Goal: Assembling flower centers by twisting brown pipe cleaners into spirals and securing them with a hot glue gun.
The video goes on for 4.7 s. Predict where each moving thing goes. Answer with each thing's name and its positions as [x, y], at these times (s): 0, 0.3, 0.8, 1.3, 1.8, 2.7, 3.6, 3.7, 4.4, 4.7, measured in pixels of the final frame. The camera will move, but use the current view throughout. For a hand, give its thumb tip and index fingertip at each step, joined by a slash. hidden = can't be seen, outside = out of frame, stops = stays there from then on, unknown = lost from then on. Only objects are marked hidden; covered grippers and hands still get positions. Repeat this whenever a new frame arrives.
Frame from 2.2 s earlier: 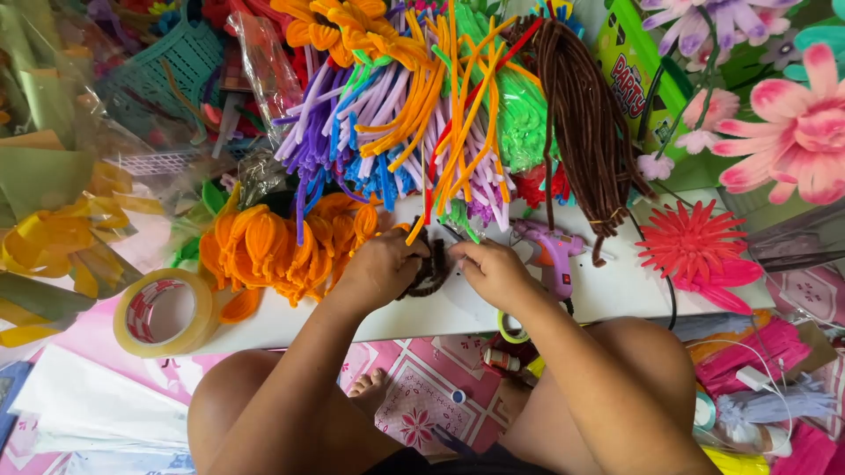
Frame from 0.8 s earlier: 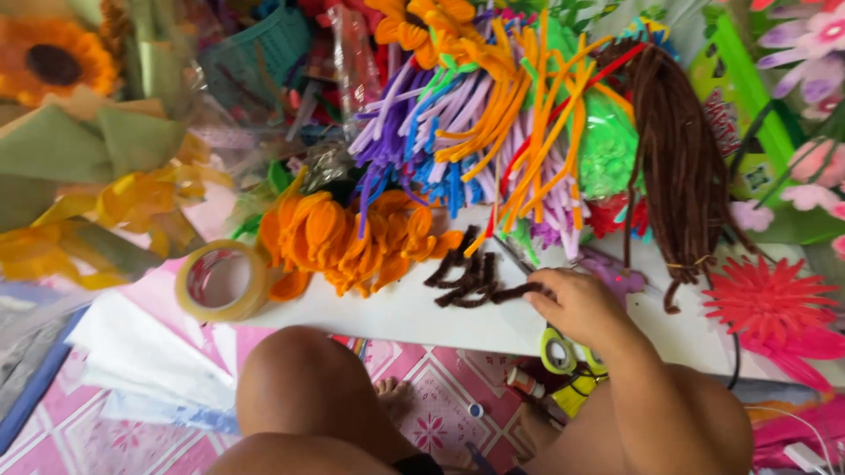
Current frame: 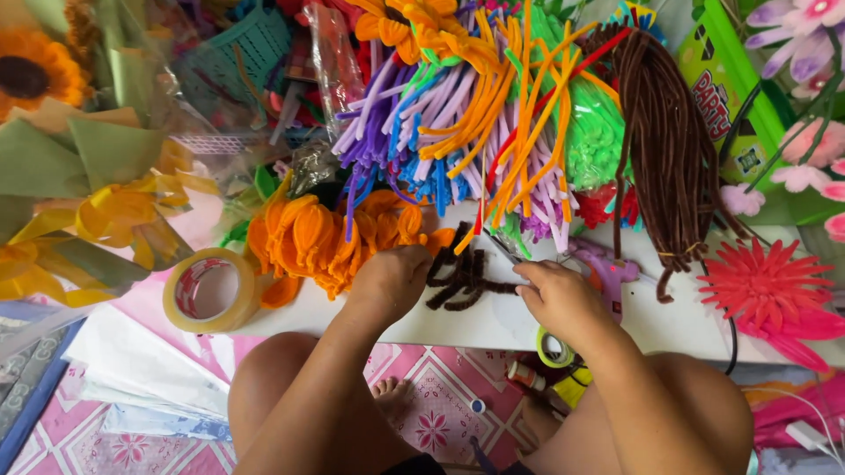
twisted brown pipe cleaner: [496, 286] [500, 287] [489, 285] [513, 328] [461, 308] [412, 311] [414, 334] stops
pink hot glue gun: [606, 277] [606, 277] [606, 277] [606, 277] [611, 289] [593, 384] [529, 365] [527, 366] [521, 383] [536, 372]
left hand: [424, 268]/[427, 262] [460, 284]/[461, 274] [476, 290]/[482, 275] [503, 324]/[503, 307] [452, 288]/[454, 276] [402, 279]/[415, 270] [409, 302]/[419, 288] stops
right hand: [525, 290]/[519, 275] [572, 284]/[566, 274] [499, 298]/[498, 288] [513, 321]/[511, 318] [613, 299]/[631, 320] [589, 424]/[580, 359] [524, 394]/[531, 352] [523, 396]/[529, 356] [517, 409]/[529, 377] [528, 402]/[538, 366]

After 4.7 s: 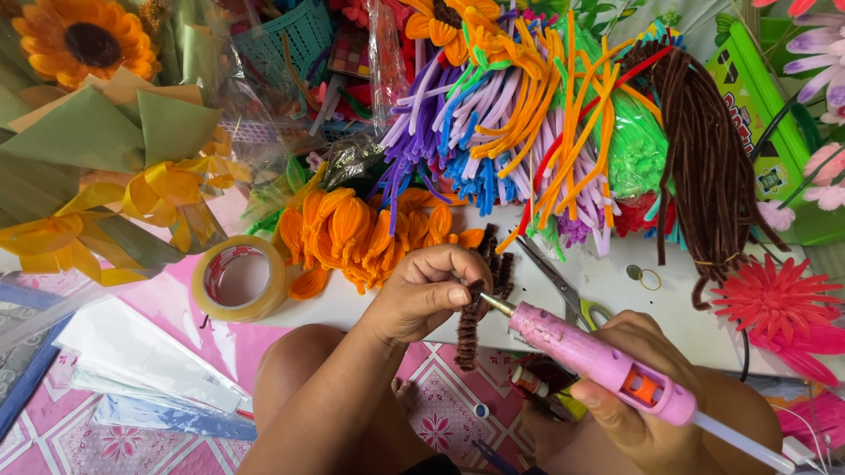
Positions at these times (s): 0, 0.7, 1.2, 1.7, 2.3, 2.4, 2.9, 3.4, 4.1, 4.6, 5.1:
twisted brown pipe cleaner: [467, 326] [465, 321] [462, 312] [461, 299] [467, 299] [470, 301] [479, 310] [474, 306] [507, 298] [520, 299] [528, 319]
pink hot glue gun: [597, 360] [581, 390] [575, 401] [567, 403] [606, 416] [601, 415] [595, 397] [591, 416] [634, 260] [646, 269] [646, 269]
left hand: [464, 295]/[473, 284] [461, 289]/[469, 280] [458, 279]/[466, 270] [453, 268]/[461, 257] [454, 268]/[462, 255] [459, 270]/[465, 257] [473, 283]/[479, 272] [465, 276]/[470, 264] [479, 282]/[481, 266] [487, 288]/[490, 269] [498, 307]/[500, 285]
right hand: [574, 393]/[583, 360] [560, 418]/[572, 381] [553, 426]/[564, 385] [546, 431]/[559, 386] [585, 448]/[590, 388] [581, 447]/[587, 391] [572, 425]/[584, 377] [568, 444]/[578, 394] [615, 279]/[623, 279] [649, 330]/[659, 311] [588, 338]/[564, 310]

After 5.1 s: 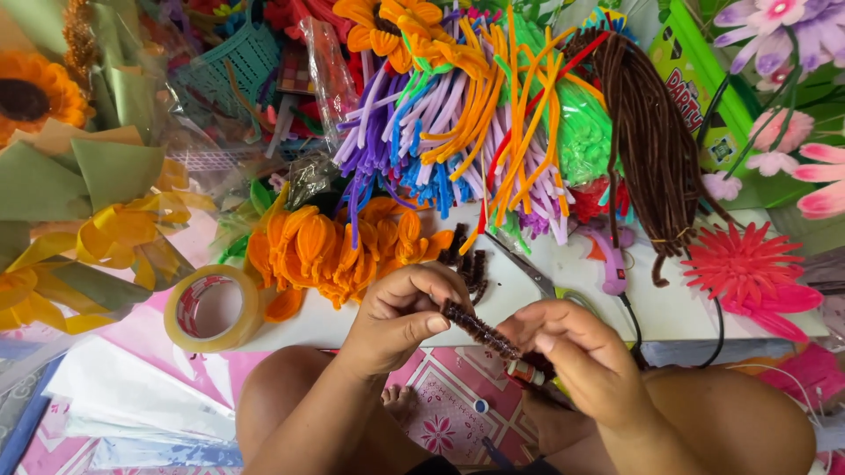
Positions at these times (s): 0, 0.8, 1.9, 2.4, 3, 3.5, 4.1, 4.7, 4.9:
twisted brown pipe cleaner: [481, 331] [507, 331] [506, 302] [494, 312] [491, 294] [490, 284] [486, 286] [477, 309] [477, 318]
left hand: [445, 325]/[444, 303] [467, 341]/[465, 317] [470, 332]/[462, 309] [465, 321]/[456, 302] [470, 317]/[457, 294] [471, 315]/[463, 291] [474, 308]/[463, 292] [475, 336]/[448, 314] [477, 358]/[444, 336]
right hand: [546, 341]/[521, 316] [565, 349]/[533, 319] [512, 333]/[496, 319] [491, 326]/[483, 308] [492, 323]/[486, 312] [487, 315]/[479, 303] [476, 305]/[475, 308] [477, 325]/[474, 331] [479, 346]/[478, 355]

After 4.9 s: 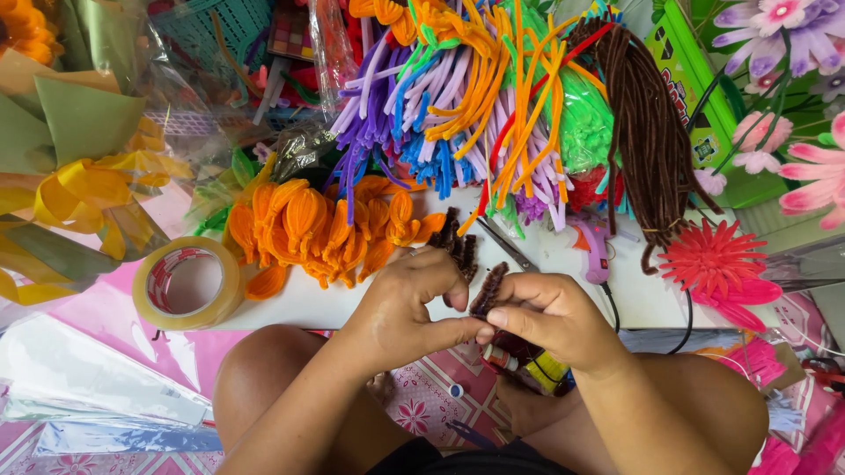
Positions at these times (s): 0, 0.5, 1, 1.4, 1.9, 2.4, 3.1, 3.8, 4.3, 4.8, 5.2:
twisted brown pipe cleaner: [488, 292] [492, 299] [503, 297] [508, 290] [513, 299] [494, 284] [490, 288] [489, 294] [487, 298] [486, 299] [479, 295]
left hand: [489, 331]/[456, 308] [497, 347]/[461, 328] [493, 352]/[469, 328] [488, 336]/[481, 325] [495, 330]/[495, 311] [487, 319]/[488, 303] [481, 317]/[481, 297] [484, 319]/[481, 295] [484, 316]/[480, 297] [486, 319]/[476, 301] [482, 319]/[471, 299]
right hand: [489, 320]/[487, 328] [495, 330]/[495, 340] [503, 319]/[498, 330] [511, 315]/[505, 319] [515, 323]/[513, 325] [511, 328]/[509, 315] [507, 316]/[503, 310] [504, 303]/[493, 301] [500, 299]/[501, 309] [501, 297]/[497, 311] [506, 323]/[495, 319]

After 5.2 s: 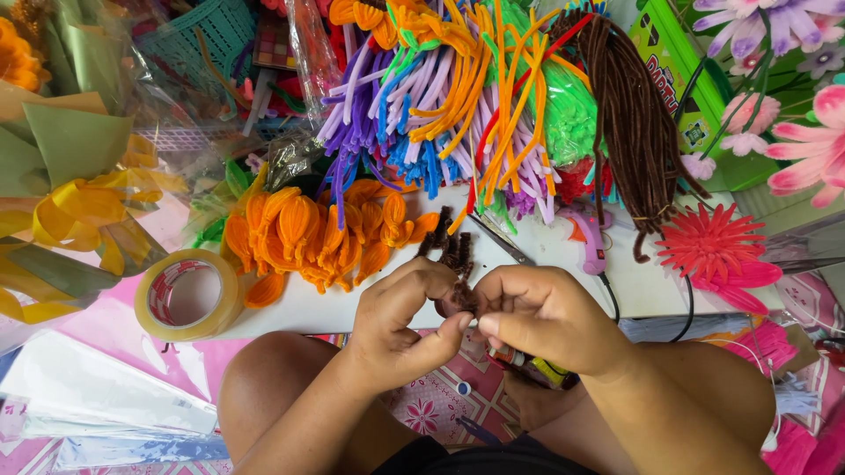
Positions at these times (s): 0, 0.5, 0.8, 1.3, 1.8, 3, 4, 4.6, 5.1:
twisted brown pipe cleaner: [462, 298] [452, 289] [461, 285] [462, 287] [466, 293] [470, 281] [471, 298] [472, 298] [479, 300]
left hand: [465, 321]/[453, 303] [461, 319]/[463, 302] [466, 323]/[459, 304] [466, 318]/[462, 283] [473, 323]/[468, 298] [464, 313]/[461, 286] [467, 323]/[463, 300] [459, 315]/[463, 290] [465, 316]/[467, 305]
right hand: [491, 324]/[481, 321] [482, 325]/[479, 301] [485, 325]/[483, 305] [488, 316]/[486, 301] [493, 309]/[493, 301] [483, 315]/[484, 298] [486, 320]/[493, 305] [480, 328]/[484, 270] [484, 327]/[481, 288]

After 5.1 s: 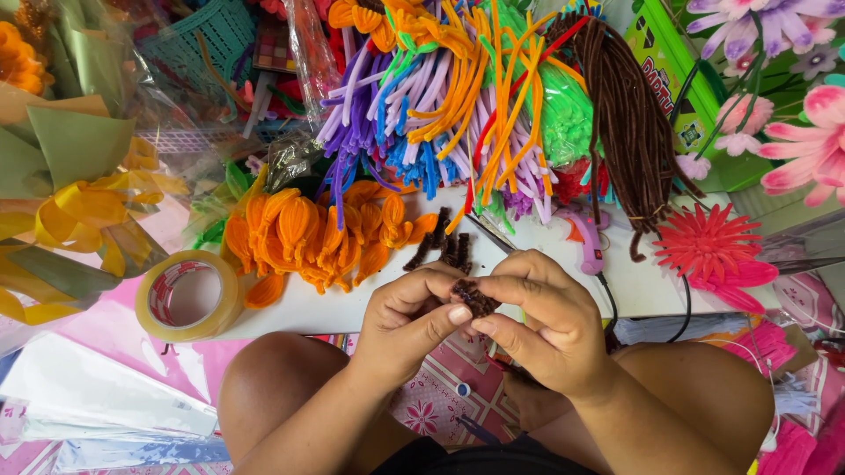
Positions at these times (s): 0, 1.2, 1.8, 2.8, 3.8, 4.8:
twisted brown pipe cleaner: [475, 300] [486, 315] [496, 323] [495, 350] [488, 347] [479, 345]
left hand: [462, 316]/[464, 305] [460, 322]/[464, 312] [467, 341]/[480, 319] [482, 364]/[483, 339] [480, 363]/[473, 344] [478, 353]/[479, 334]
right hand: [480, 327]/[477, 288] [493, 334]/[484, 306] [489, 346]/[507, 317] [499, 364]/[496, 333] [490, 353]/[486, 319] [479, 348]/[470, 327]

